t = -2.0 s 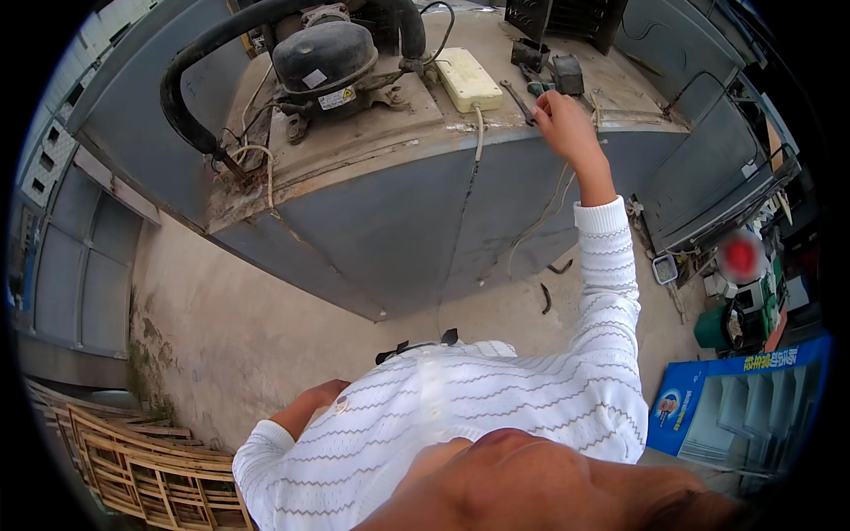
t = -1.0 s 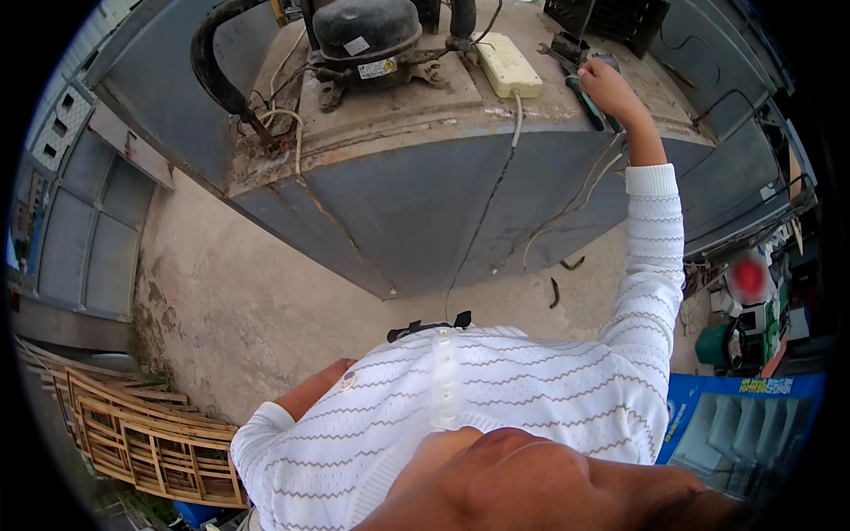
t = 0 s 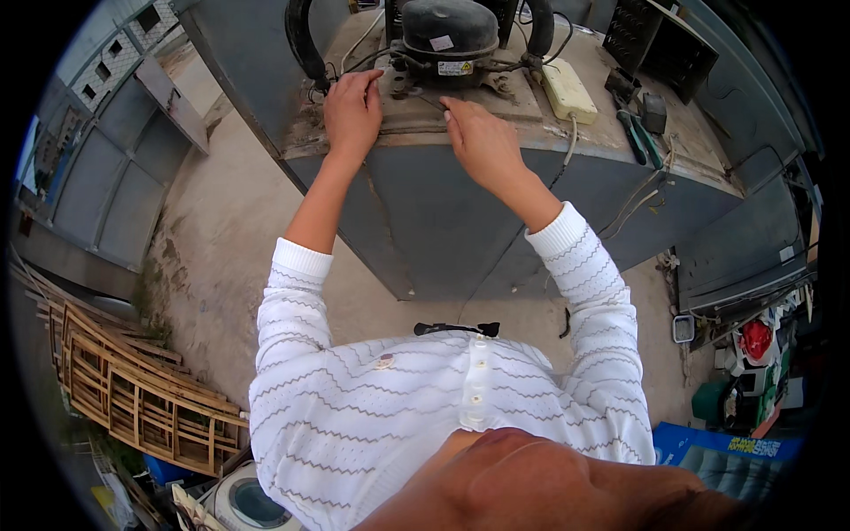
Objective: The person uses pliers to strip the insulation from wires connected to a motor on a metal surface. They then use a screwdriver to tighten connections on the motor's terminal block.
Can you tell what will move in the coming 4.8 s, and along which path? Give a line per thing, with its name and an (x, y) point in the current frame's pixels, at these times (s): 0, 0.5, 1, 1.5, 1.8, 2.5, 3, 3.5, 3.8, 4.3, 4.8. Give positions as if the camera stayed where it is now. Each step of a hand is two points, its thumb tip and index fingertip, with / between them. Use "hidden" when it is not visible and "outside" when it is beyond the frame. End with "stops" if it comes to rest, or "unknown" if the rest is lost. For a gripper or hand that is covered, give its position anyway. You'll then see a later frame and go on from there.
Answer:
small metal wrench: (430, 101) (409, 94) (399, 93) (405, 91) (405, 96) (674, 146) (651, 122) (688, 160) (619, 85) (436, 5) (427, 132)
green-handled pliers: (635, 130) (635, 130) (635, 130) (635, 130) (635, 130) (635, 130) (634, 126) (625, 145) (536, 106) (393, 18) (383, 8)
left hand: (375, 84)/(380, 74) (372, 88)/(381, 69) (380, 97)/(388, 70) (381, 101)/(392, 71) (376, 102)/(389, 73) (370, 102)/(384, 73) (372, 100)/(384, 74) (383, 101)/(392, 75) (502, 99)/(523, 57) (398, 36)/(394, 14) (391, 21)/(378, 14)
right hand: (452, 117)/(449, 102) (412, 125)/(415, 102) (398, 127)/(404, 100) (430, 120)/(417, 95) (415, 135)/(410, 106) (667, 154)/(662, 156) (635, 148)/(656, 155) (676, 173)/(652, 180) (590, 112)/(582, 127) (414, 26)/outside (443, 152)/(462, 159)

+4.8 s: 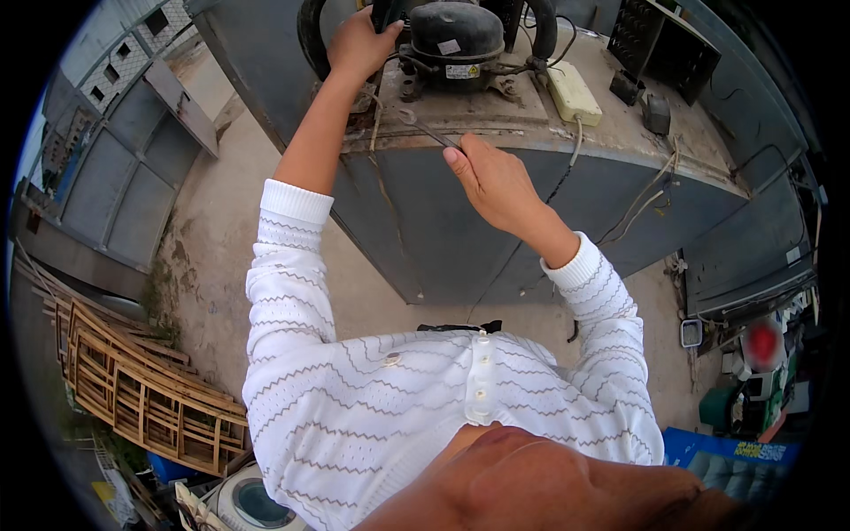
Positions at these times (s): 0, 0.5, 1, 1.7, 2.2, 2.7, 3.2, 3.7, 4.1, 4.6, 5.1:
small metal wrench: (430, 131) (532, 142) (608, 123) (618, 127) stops
green-handled pliers: (385, 13) (361, 23) (354, 29) (347, 78) (382, 106) (500, 193) (603, 142) (595, 117) (586, 113) (586, 110) (590, 98)
left hand: (394, 26)/(381, 20) (379, 26)/(362, 19) (364, 28)/(353, 11) (371, 58)/(358, 43) (408, 90)/(399, 70) (508, 201)/(535, 188) (532, 98)/(516, 62) (532, 66)/(518, 47) stops
right hand: (447, 153)/(466, 159) (544, 160)/(545, 161) (617, 139)/(617, 134) (565, 83)/(574, 74) (539, 58)/(550, 53) (523, 163)/(472, 182) (582, 165)/(580, 166) (595, 135)/(586, 144) (588, 136)/(581, 145) (585, 130)/(583, 146) (609, 123)/(604, 99)

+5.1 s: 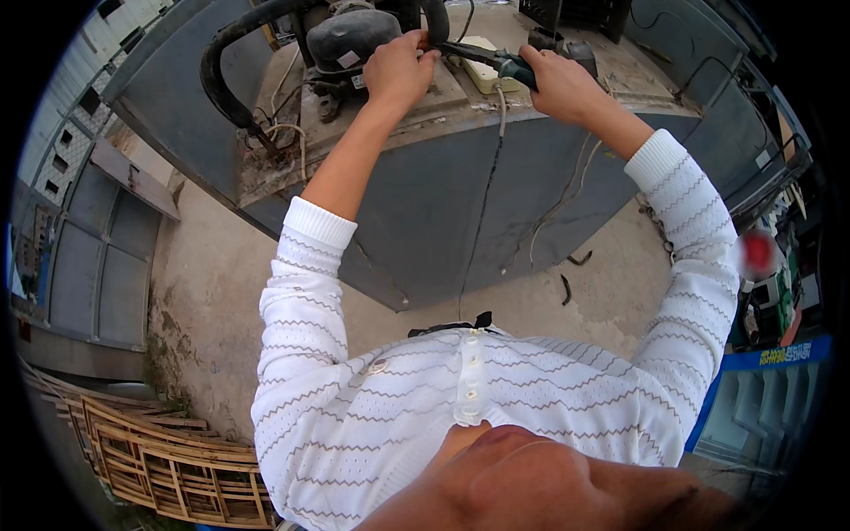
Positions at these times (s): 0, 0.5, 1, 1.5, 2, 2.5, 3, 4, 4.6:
green-handled pliers: (509, 65) (501, 98) (462, 121) (454, 118) (450, 123) (504, 180) (426, 251) (318, 127) (316, 119)
left hand: (436, 52)/(428, 35) (436, 52)/(431, 36) (432, 54)/(427, 46) (448, 40)/(423, 37) (442, 35)/(425, 37) (446, 30)/(428, 32) (430, 41)/(407, 37) (261, 124)/(257, 126) (259, 122)/(256, 118)
right hand: (534, 85)/(522, 63) (502, 122)/(500, 111) (444, 141)/(443, 139) (441, 136)/(431, 135) (431, 149)/(427, 141) (486, 215)/(478, 198) (442, 276)/(419, 273) (325, 147)/(331, 149) (320, 141)/(328, 148)

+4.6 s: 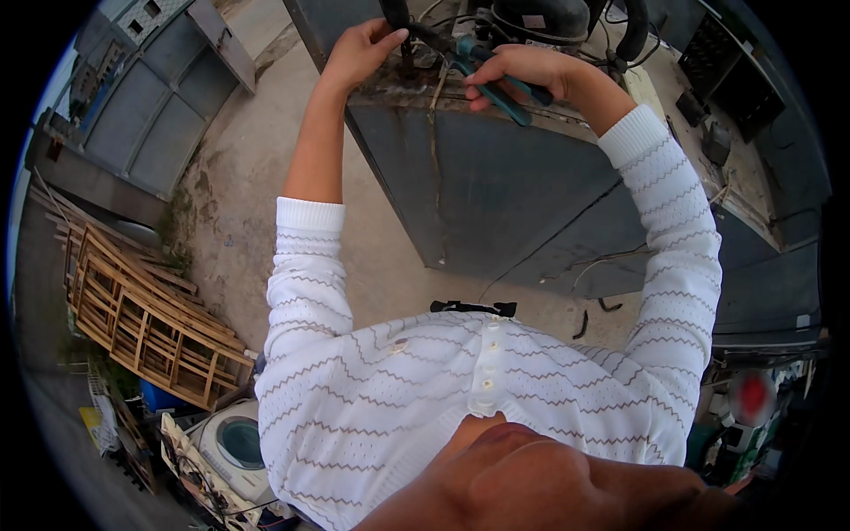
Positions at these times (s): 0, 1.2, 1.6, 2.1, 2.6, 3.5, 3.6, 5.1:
green-handled pliers: (471, 58) (419, 96) (419, 102) (440, 94) (459, 72) (457, 80) (456, 80) (461, 66)
left hand: (405, 33)/(400, 27) (399, 12)/(378, 20) (402, 11)/(378, 20) (407, 14)/(389, 21) (407, 17)/(390, 16) (437, 30)/(449, 50) (437, 30)/(448, 52) (450, 32)/(466, 45)
right hand: (467, 81)/(468, 91) (411, 112)/(395, 108) (410, 122)/(394, 115) (427, 112)/(419, 110) (447, 82)/(444, 94) (509, 81)/(445, 99) (507, 87)/(438, 100) (464, 128)/(497, 81)

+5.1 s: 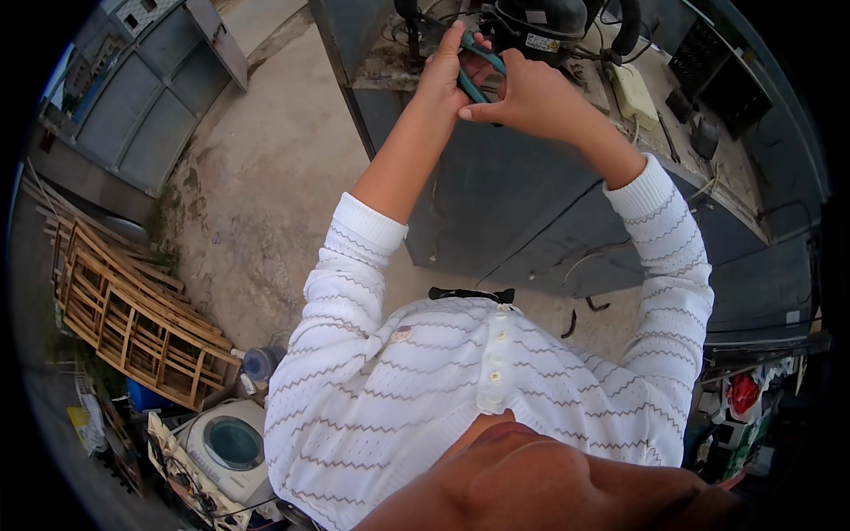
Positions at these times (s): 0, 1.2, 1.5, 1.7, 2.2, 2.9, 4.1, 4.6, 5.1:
green-handled pliers: (467, 56) (473, 41) (491, 77) (515, 151) (567, 225) (577, 247) (635, 107) (634, 99) (644, 77)
black foam pipe insulation piece: (628, 25) (628, 25) (628, 25) (628, 25) (628, 25) hidden (641, 12) (646, 35) (634, 17)
left hand: (458, 24)/(472, 37) outside outside (429, 13)/(396, 3) (498, 8)/outside (618, 58)/(634, 48) (623, 32)/(625, 31) (634, 14)/(653, 8) outside
right hand: (469, 113)/(500, 71) (522, 56)/(508, 29) (541, 108)/(536, 72) (541, 202)/(522, 179) (585, 270)/(540, 232) (575, 288)/(556, 253) (641, 155)/(608, 113) (637, 122)/(610, 94) (639, 102)/(622, 65)

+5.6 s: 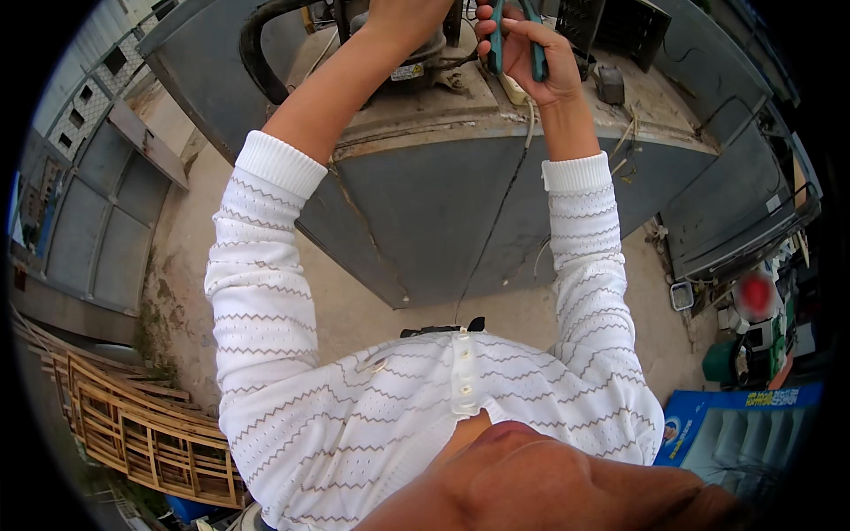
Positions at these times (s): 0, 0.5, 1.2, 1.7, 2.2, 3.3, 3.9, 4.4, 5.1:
green-handled pliers: (514, 20) (514, 108) (515, 138) (498, 79) (510, 110) (302, 98) (381, 121) (562, 137) (559, 149)
black foam pipe insulation piece: (473, 0) outside outside (433, 9) (355, 54) (288, 206) (365, 321) hidden hidden
left hand: outside outside outside (407, 5)/outside (328, 89)/(354, 71) (299, 263)/(299, 247) (364, 327)/(361, 323) (270, 206)/(264, 200) (248, 71)/(245, 70)
right hand: (518, 21)/outside (506, 156)/(484, 115) (516, 191)/(490, 142) (506, 121)/(469, 86) (524, 165)/(481, 119) (334, 113)/(279, 123) (406, 162)/(367, 134) (555, 187)/(540, 144) (551, 191)/(539, 147)

